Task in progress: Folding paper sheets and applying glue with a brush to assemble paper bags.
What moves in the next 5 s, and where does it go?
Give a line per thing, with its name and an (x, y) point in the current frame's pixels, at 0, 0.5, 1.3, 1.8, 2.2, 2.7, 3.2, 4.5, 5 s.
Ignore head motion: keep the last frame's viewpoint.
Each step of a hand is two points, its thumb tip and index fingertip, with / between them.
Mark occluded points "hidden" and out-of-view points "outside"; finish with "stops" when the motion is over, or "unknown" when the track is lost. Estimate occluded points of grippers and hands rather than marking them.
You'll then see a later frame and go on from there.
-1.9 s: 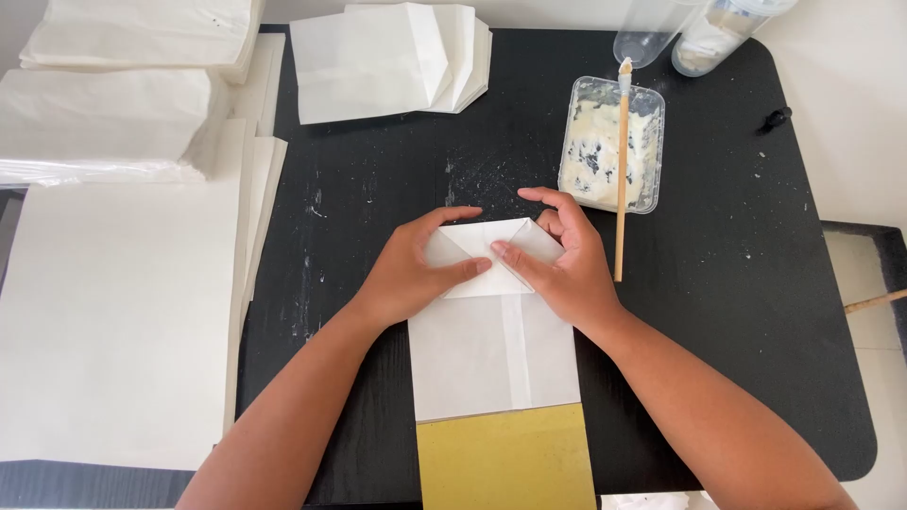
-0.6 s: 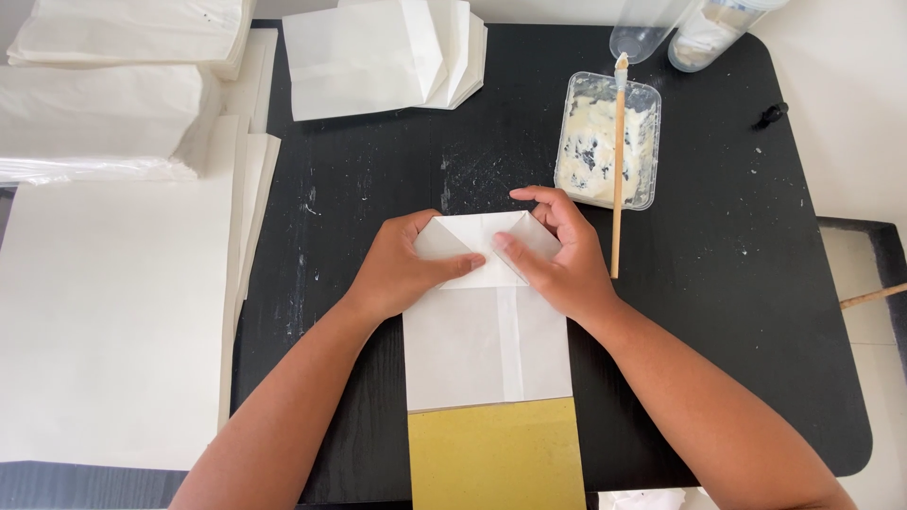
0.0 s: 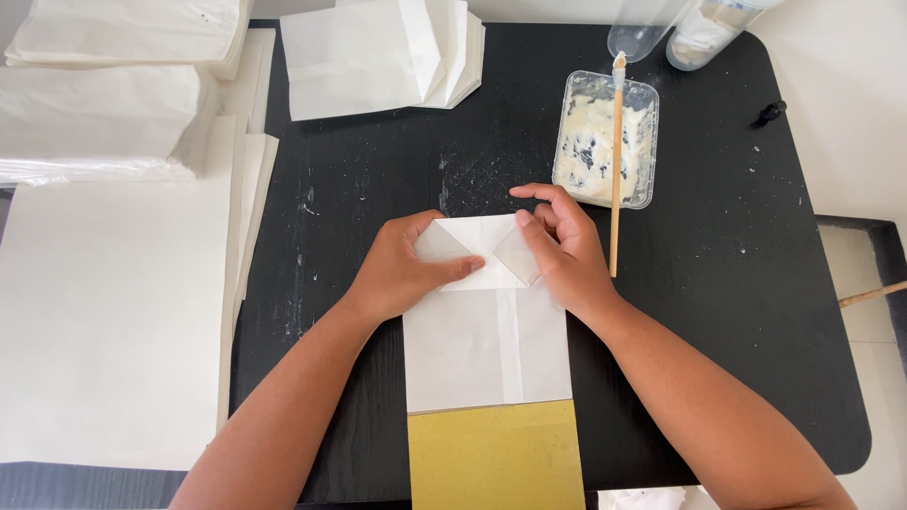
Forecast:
white paper bag: (485, 316) (485, 316) (474, 291) (479, 283) (482, 280) (488, 322) (497, 304) (517, 210) (730, 110)
yellow cardboard template: (490, 417) (491, 417) (484, 388) (486, 378) (487, 377) (490, 427) (481, 416) (402, 281) (386, 259)
left hand: (481, 264)/(462, 247) (474, 249)/(459, 244) (461, 272)/(441, 187) (460, 260)/(462, 222) (460, 252)/(444, 185) (473, 245)/(445, 196) (473, 312)/(480, 246) (379, 182)/(372, 212) (347, 178)/(319, 222)
right hand: (526, 216)/(514, 196) (496, 248)/(511, 190) (492, 254)/(465, 228) (494, 248)/(473, 233) (504, 241)/(476, 228) (493, 251)/(500, 250) (518, 233)/(529, 209) (662, 152)/(657, 165) (864, 124)/(861, 127)

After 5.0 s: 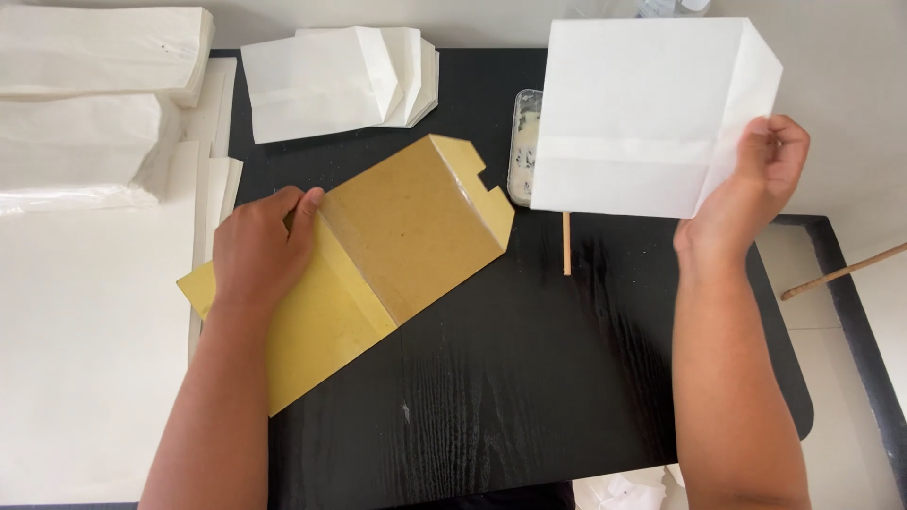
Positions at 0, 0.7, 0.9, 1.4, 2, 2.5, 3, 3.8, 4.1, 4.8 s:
white paper bag: (652, 118) (404, 176) (395, 176) (429, 232) (373, 246) (270, 95) (326, 70) (313, 70) (366, 23) (350, 58)
white paper bag: (319, 85) (319, 85) (319, 85) (319, 85) (319, 85) (319, 85) (319, 85) (243, 92) outside hidden
left hand: (312, 194)/(286, 237) (452, 269)/(480, 256) (448, 257)/(477, 248) (469, 305)/(480, 255) (410, 287)/(429, 282) (308, 122)/(373, 70) (400, 115)/(367, 74) (346, 116)/(353, 135) (392, 80)/(385, 56) (442, 96)/(409, 53)
right hand: (758, 124)/(756, 127) (516, 250)/(507, 193) (496, 252)/(503, 198) (510, 228)/(495, 229) (498, 230)/(486, 232) (434, 313)/(423, 308) stops

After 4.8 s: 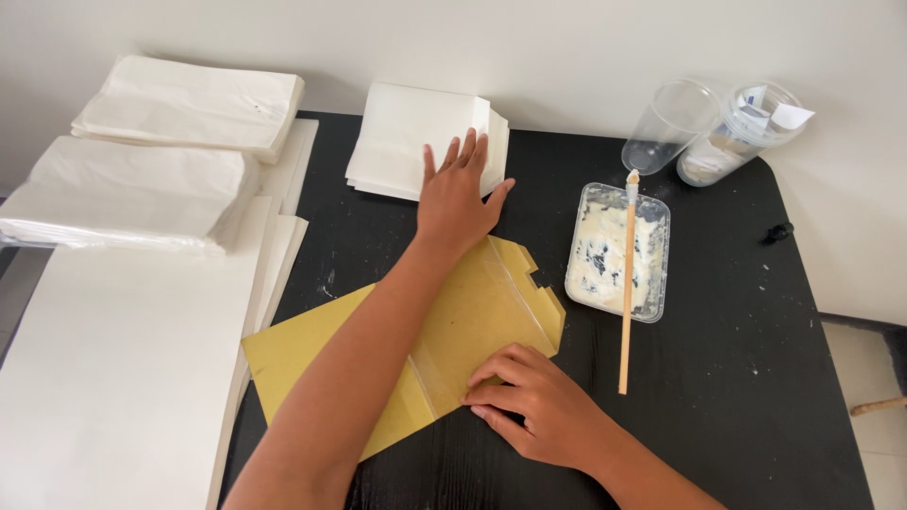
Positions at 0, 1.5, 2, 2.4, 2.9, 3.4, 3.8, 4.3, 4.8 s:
yellow cardboard template: (418, 351) (413, 360) (459, 363) (470, 350) stops
white paper sheet: (128, 366) (128, 366) (128, 366) (128, 366) (128, 366) (127, 359) (115, 360) (115, 365) (89, 407)
left hand: (509, 181)/(483, 136) (367, 370)/(354, 324) outside/(261, 439) outside outside outside outside outside outside
right hand: (474, 408)/(463, 407) (496, 377)/(485, 369) (484, 395)/(471, 371) (478, 399)/(474, 369) outside/(235, 499) (160, 491)/(138, 478) (204, 440)/(179, 436) (203, 440)/(177, 432) (224, 418)/(199, 358)

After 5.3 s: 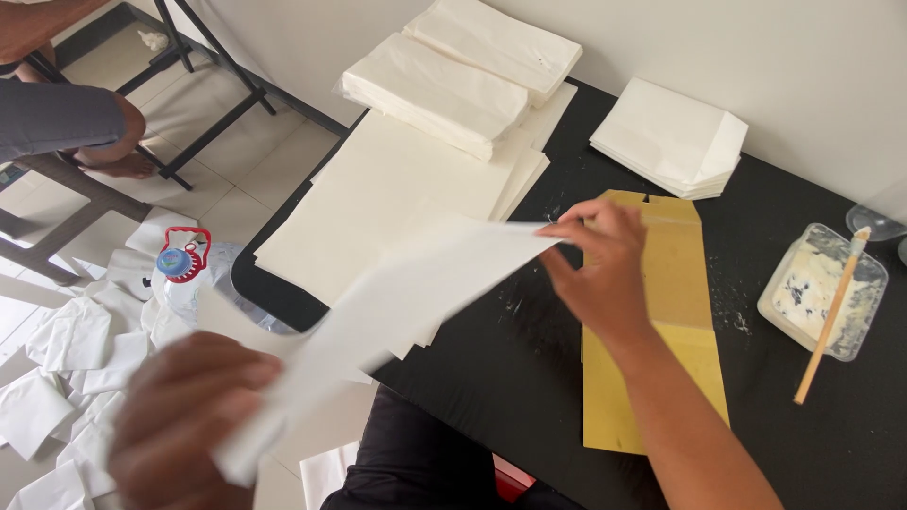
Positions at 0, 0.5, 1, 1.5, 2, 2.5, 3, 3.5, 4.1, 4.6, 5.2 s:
yellow cardboard template: (669, 323) (669, 323) (669, 323) (669, 323) (669, 323) (669, 323) (669, 323) (607, 316) (580, 287) (589, 324) (642, 394)
white paper sheet: (397, 300) (468, 333) (597, 373) (647, 447) (687, 441) (729, 355) (682, 316) (782, 319) (797, 313) (734, 304) (834, 341)
clear plastic glue tray: (822, 292) (822, 292) (822, 292) (822, 292) (822, 292) (822, 292) (822, 292) outside outside stops
wooden glue brush: (832, 315) (832, 315) (832, 315) (832, 315) (832, 315) (832, 315) (832, 315) outside outside stops
left hand: (243, 460)/(237, 413) (226, 177)/(245, 203) (388, 201)/(412, 215) (452, 285)/(500, 283) (729, 287)/(729, 299) (776, 260)/(765, 224) (677, 226)/(687, 187) (615, 215)/(611, 205) (619, 145)/(617, 147) (666, 171)/(663, 170) (732, 214)/(735, 213)
right hand: (533, 241)/(536, 237) (768, 307)/(775, 274) outside outside (813, 350)/(783, 348) (752, 285)/(729, 283) (770, 253)/(751, 247) (891, 279)/(878, 272) (902, 278)/(873, 268) (800, 277)/(812, 256) (752, 297)/(759, 269)

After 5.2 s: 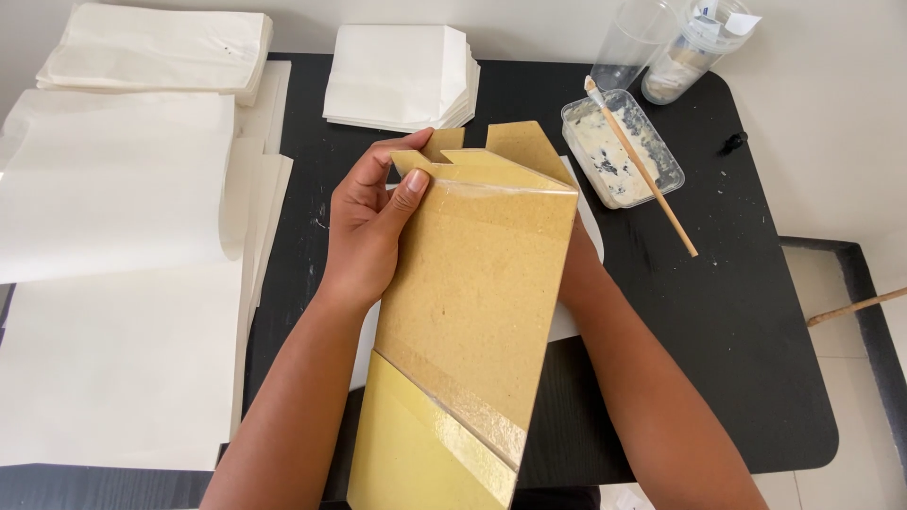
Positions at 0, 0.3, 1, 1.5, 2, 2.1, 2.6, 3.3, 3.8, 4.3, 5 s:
yellow cardboard template: (456, 371) (458, 364) (456, 319) (462, 314) (462, 300) (461, 300) (462, 306) stops
white paper sheet: (584, 234) (319, 235) (338, 231) (338, 222) (345, 223) stops
left hand: (414, 171)/(421, 166) (414, 170)/(419, 167) (418, 183)/(419, 179) (416, 193)/(416, 189) (418, 185)/(429, 178) (419, 186)/(431, 179) (418, 194)/(435, 186) (420, 193)/(431, 186) (419, 196)/(432, 188) (420, 196)/(432, 191) (453, 207)/(430, 164)

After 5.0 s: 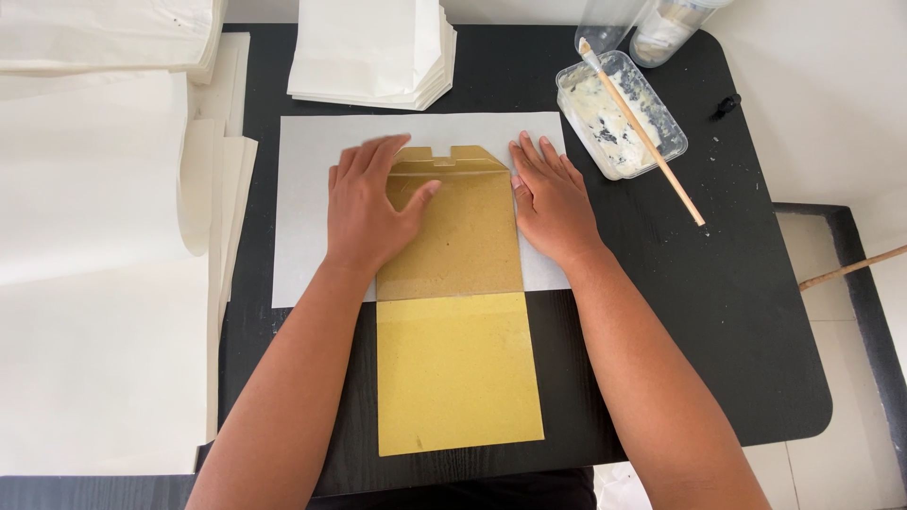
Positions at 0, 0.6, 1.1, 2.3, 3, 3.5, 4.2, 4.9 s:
white paper sheet: (309, 208) (309, 208) (331, 208) (317, 213) (324, 211) (336, 207) (362, 205) (347, 205)
left hand: (434, 185)/(406, 139) (471, 231)/(447, 168) (471, 229)/(448, 165) (437, 205)/(441, 159) (461, 225)/(449, 176) (464, 227)/(451, 172) (500, 222)/(513, 184) (487, 244)/(457, 169)
right hand: (514, 180)/(510, 147) (520, 176)/(543, 139) (561, 138)/(558, 115) (461, 183)/(476, 200) (507, 265)/(502, 213) (506, 285)/(504, 233) (512, 285)/(511, 239) (518, 289)/(518, 240)

